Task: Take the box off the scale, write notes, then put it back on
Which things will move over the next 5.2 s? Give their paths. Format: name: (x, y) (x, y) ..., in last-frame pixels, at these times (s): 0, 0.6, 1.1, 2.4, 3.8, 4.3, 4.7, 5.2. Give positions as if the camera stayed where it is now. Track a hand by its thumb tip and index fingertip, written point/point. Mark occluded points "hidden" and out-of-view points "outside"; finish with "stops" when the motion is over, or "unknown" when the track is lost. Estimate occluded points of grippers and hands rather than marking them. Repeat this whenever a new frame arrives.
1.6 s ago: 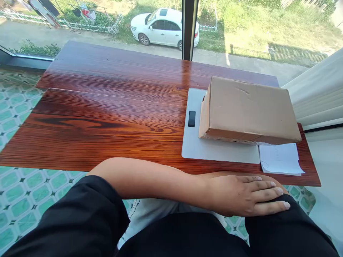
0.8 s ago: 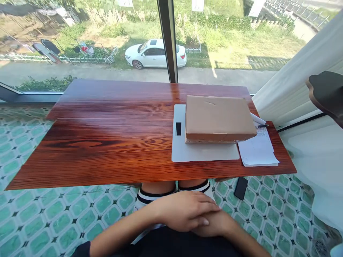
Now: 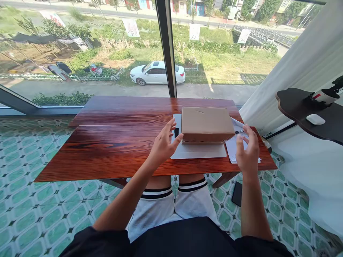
brown cardboard box: (207, 124) (207, 124) (207, 125) (177, 118) (137, 134) (137, 135) (137, 135) (140, 138)
left hand: (182, 135)/(174, 119) (190, 132)/(183, 120) (188, 131)/(182, 120) (150, 125)/(147, 113) (106, 138)/(104, 131) (108, 140)/(106, 132) (108, 141)/(106, 133) (111, 146)/(101, 131)
right hand: (239, 137)/(244, 125) (234, 132)/(232, 127) (234, 131)/(231, 128) (205, 128)/(204, 124) (160, 140)/(162, 135) (159, 144)/(163, 136) (160, 146)/(163, 137) (190, 145)/(189, 137)

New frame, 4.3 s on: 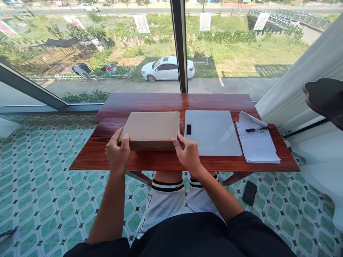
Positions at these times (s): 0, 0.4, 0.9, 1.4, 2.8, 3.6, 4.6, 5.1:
black pen: (257, 129) (257, 129) (257, 129) (257, 129) (257, 132) (273, 141) (271, 134) (272, 135)
left hand: (126, 135)/(124, 127) (127, 136)/(124, 128) (130, 141)/(122, 126) (233, 195)/(246, 192) (259, 181)/(265, 174) (258, 179)/(263, 173) stops
right hand: (173, 140)/(176, 132) (174, 143)/(176, 133) (204, 143)/(202, 134) (255, 147)/(252, 143) (261, 133)/(257, 130) (259, 130)/(258, 135) (254, 131)/(256, 139) (254, 131)/(255, 139)

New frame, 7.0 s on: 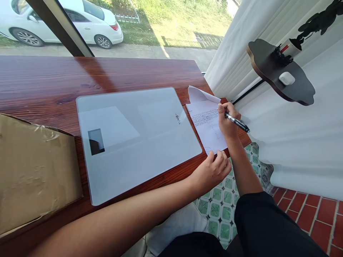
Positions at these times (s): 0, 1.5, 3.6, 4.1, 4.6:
brown cardboard box: (29, 173) (29, 173) outside outside (124, 98)
black pen: (235, 121) (201, 109) (228, 119) stops
left hand: (222, 169)/(227, 159) (218, 188)/(228, 180) unknown
right hand: (220, 105)/(220, 112) (217, 111)/(214, 106) unknown

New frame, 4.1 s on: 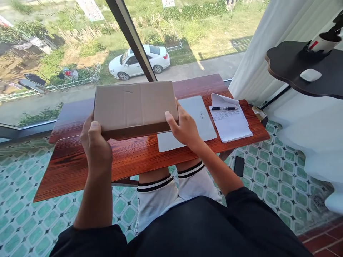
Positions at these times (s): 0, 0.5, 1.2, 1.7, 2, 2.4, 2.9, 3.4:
brown cardboard box: (136, 109) (173, 104) (184, 108) (185, 108) stops
right hand: (166, 113)/(169, 97) (207, 103)/(201, 96) (213, 104)/(206, 106) (214, 104)/(207, 102) (216, 103)/(210, 99) (220, 104)/(209, 98) (219, 106)/(210, 104) (221, 106)/(212, 102)

